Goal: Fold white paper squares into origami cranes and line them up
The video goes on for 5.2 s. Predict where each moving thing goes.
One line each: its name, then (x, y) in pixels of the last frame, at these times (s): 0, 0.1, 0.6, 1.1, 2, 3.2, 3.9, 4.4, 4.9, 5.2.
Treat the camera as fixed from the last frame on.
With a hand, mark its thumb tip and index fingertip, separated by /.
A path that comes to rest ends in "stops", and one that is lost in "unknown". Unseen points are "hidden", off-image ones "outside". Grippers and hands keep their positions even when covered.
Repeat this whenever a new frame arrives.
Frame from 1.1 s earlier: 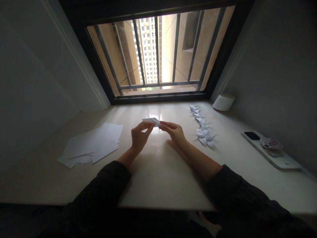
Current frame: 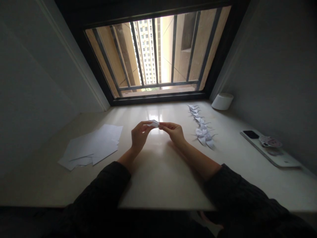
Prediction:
left hand: (154, 127)/(152, 124) (155, 128)/(151, 124) (154, 125)/(146, 128) (156, 126)/(147, 130) (154, 127)/(147, 128) (156, 128)/(152, 121) (153, 126)/(154, 127) (158, 130)/(147, 114) (156, 129)/(156, 124) (156, 129)/(156, 126)
right hand: (160, 127)/(160, 123) (160, 127)/(160, 123) (161, 126)/(162, 121) (159, 128)/(161, 122) (160, 126)/(158, 123) (157, 130)/(158, 130) (157, 131)/(157, 131) (163, 125)/(162, 125) (159, 129)/(159, 126) (159, 129)/(159, 126)

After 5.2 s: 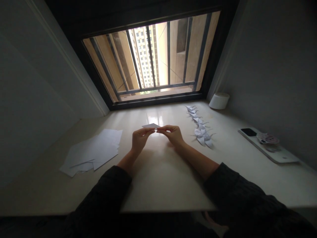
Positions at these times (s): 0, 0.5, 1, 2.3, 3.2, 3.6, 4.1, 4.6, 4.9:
partly folded white paper crane: (152, 126) (152, 126) (151, 125) (152, 126) (153, 128) (153, 129) (154, 133) (156, 127) (156, 129)
left hand: (155, 132)/(155, 128) (154, 131)/(154, 127) (152, 130)/(152, 127) (152, 128)/(149, 129) (154, 130)/(151, 132) (152, 129)/(148, 130) (153, 132)/(152, 126) stops

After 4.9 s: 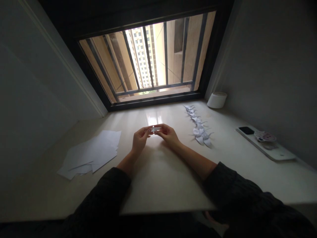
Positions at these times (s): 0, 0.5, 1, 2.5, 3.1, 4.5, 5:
left hand: (151, 130)/(152, 126) (153, 132)/(153, 130) (153, 132)/(151, 127) (152, 130)/(151, 125) (154, 132)/(150, 124) (156, 133)/(157, 132) (156, 133)/(157, 134)
right hand: (156, 133)/(155, 127) (155, 132)/(155, 129) (157, 130)/(157, 128) (158, 128)/(158, 127) (158, 129)/(162, 129) (161, 127)/(164, 127) (157, 132)/(165, 127)

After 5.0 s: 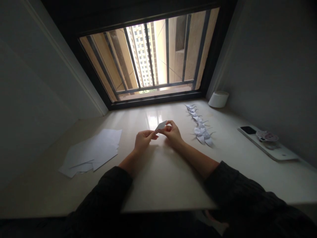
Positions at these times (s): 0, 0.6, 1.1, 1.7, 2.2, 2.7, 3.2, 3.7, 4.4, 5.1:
partly folded white paper crane: (160, 126) (160, 126) (163, 126) (160, 126) (154, 127) (153, 129) (153, 129) (152, 129) (152, 128) (157, 128)
left hand: (157, 132)/(158, 133) (157, 132)/(158, 136) (157, 133)/(158, 136) (155, 131)/(155, 128) (154, 131)/(155, 131) (157, 133)/(157, 130) (155, 133)/(156, 130) (155, 132)/(156, 131) (154, 131)/(156, 131) (155, 131)/(151, 124)
right hand: (159, 130)/(166, 126) (161, 127)/(166, 124) (160, 127)/(159, 130) (158, 129)/(158, 127) (157, 130)/(157, 122) (157, 130)/(155, 128) (158, 131)/(154, 129) (159, 132)/(156, 131) stops

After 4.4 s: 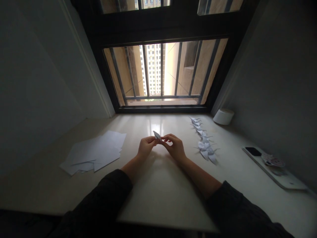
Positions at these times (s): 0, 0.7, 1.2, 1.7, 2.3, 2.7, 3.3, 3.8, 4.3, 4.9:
left hand: (159, 139)/(161, 140) (161, 140)/(157, 132) (160, 139)/(160, 138) (160, 140)/(160, 137) (160, 139)/(160, 137) (159, 140)/(159, 140) (158, 137)/(158, 140) (156, 135)/(157, 139) (156, 136)/(157, 140) (157, 136)/(159, 140)

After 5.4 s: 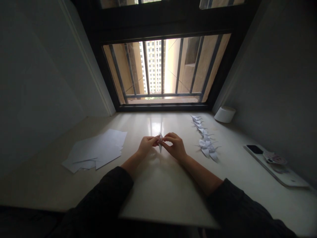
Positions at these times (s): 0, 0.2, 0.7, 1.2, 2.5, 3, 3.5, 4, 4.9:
partly folded white paper crane: (160, 141) (160, 141) (162, 140) (161, 140) (162, 137) (162, 138) (160, 135) (157, 135) (160, 137)
right hand: (160, 143)/(160, 142) (160, 143)/(159, 143) (162, 140)/(161, 141) (162, 140)/(162, 142) (164, 136)/(164, 136) (162, 138)/(164, 135) (163, 138)/(164, 139) (162, 140)/(158, 138) (161, 142)/(160, 140)

